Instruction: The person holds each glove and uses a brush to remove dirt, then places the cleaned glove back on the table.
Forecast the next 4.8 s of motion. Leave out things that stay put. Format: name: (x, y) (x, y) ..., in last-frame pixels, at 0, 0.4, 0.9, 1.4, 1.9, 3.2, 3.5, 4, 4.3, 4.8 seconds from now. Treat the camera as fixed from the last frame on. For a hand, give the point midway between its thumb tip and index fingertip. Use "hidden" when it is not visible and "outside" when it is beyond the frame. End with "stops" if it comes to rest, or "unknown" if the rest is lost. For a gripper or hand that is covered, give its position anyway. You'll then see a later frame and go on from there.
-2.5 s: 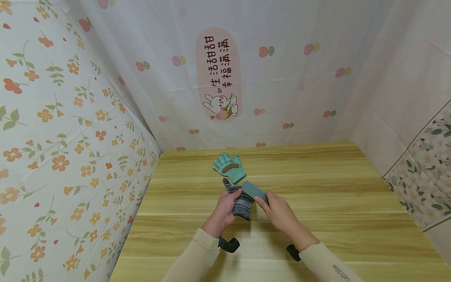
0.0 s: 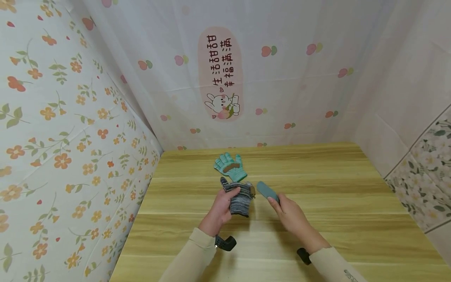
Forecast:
gray striped knit glove: (240, 198) (243, 201) (243, 202) (244, 203) (243, 201) (243, 198) (243, 197) (244, 197) (243, 198) (247, 207)
blue-gray cleaning brush: (268, 193) (260, 191) (257, 192) (257, 193) (259, 191) (267, 190) (269, 191) (270, 187) (269, 188) (265, 192)
left hand: (242, 188) (246, 190) (249, 191) (251, 192) (243, 188) (243, 185) (243, 184) (244, 184) (243, 185) (246, 193)
right hand: (275, 201) (267, 200) (265, 202) (264, 202) (267, 201) (275, 200) (277, 199) (277, 195) (276, 197) (270, 203)

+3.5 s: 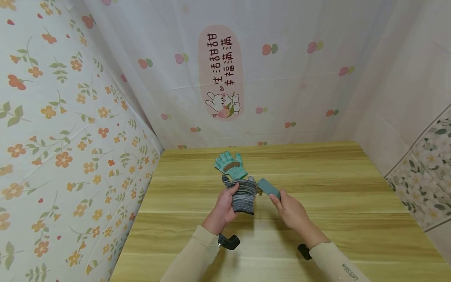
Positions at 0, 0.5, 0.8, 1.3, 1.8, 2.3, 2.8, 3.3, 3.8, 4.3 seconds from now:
gray striped knit glove: (244, 196) (244, 196) (244, 196) (248, 205) (256, 213) (260, 205) (261, 223) (258, 223) (254, 209) (252, 200)
blue-gray cleaning brush: (269, 190) (270, 186) (270, 187) (265, 191) (255, 199) (251, 201) (253, 198) (253, 198) (257, 195) (262, 191)
brown dirt patch: (259, 191) hidden hidden hidden (279, 193) stops
left hand: (243, 183) (245, 183) (244, 184) (247, 192) (253, 195) (254, 196) (259, 204) (264, 206) (260, 205) (249, 194)
right hand: (277, 198) (277, 194) (276, 196) (270, 202) (261, 208) (257, 212) (259, 210) (260, 210) (263, 205) (268, 204)

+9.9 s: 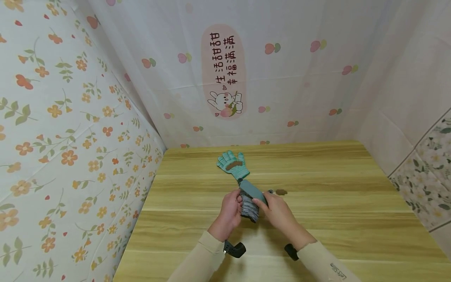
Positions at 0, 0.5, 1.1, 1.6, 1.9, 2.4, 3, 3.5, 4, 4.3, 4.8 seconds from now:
blue-gray cleaning brush: (253, 191) (257, 193) (259, 187) (253, 190) (255, 191) (258, 191) (255, 187) (256, 191) (262, 192) (266, 193) (255, 190)
left hand: (242, 194) (237, 193) (240, 192) (242, 192) (241, 192) (240, 189) (249, 188) (247, 188) (244, 186) (243, 185) (252, 190)
right hand: (260, 203) (264, 204) (263, 196) (259, 202) (263, 203) (265, 200) (260, 196) (262, 201) (267, 201) (272, 200) (260, 199)

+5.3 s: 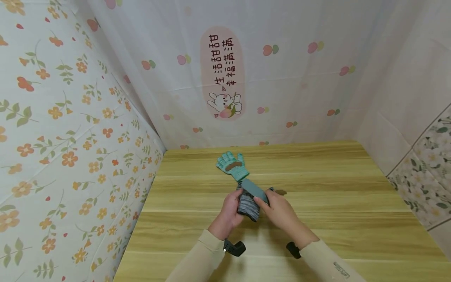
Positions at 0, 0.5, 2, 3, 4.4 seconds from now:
blue-gray cleaning brush: (255, 190) (259, 193) (258, 195) (267, 194) (262, 194)
right hand: (261, 201) (265, 201) (265, 204) (273, 203) (268, 205)

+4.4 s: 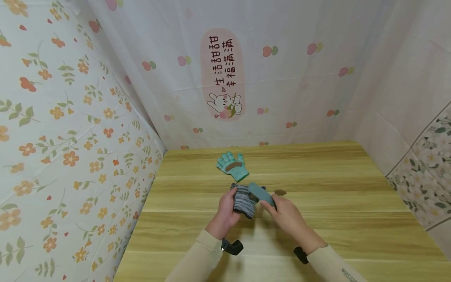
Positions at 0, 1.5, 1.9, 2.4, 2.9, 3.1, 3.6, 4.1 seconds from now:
blue-gray cleaning brush: (261, 194) (256, 193) (259, 194) (263, 194) (265, 192) (258, 190) (252, 192) (257, 192)

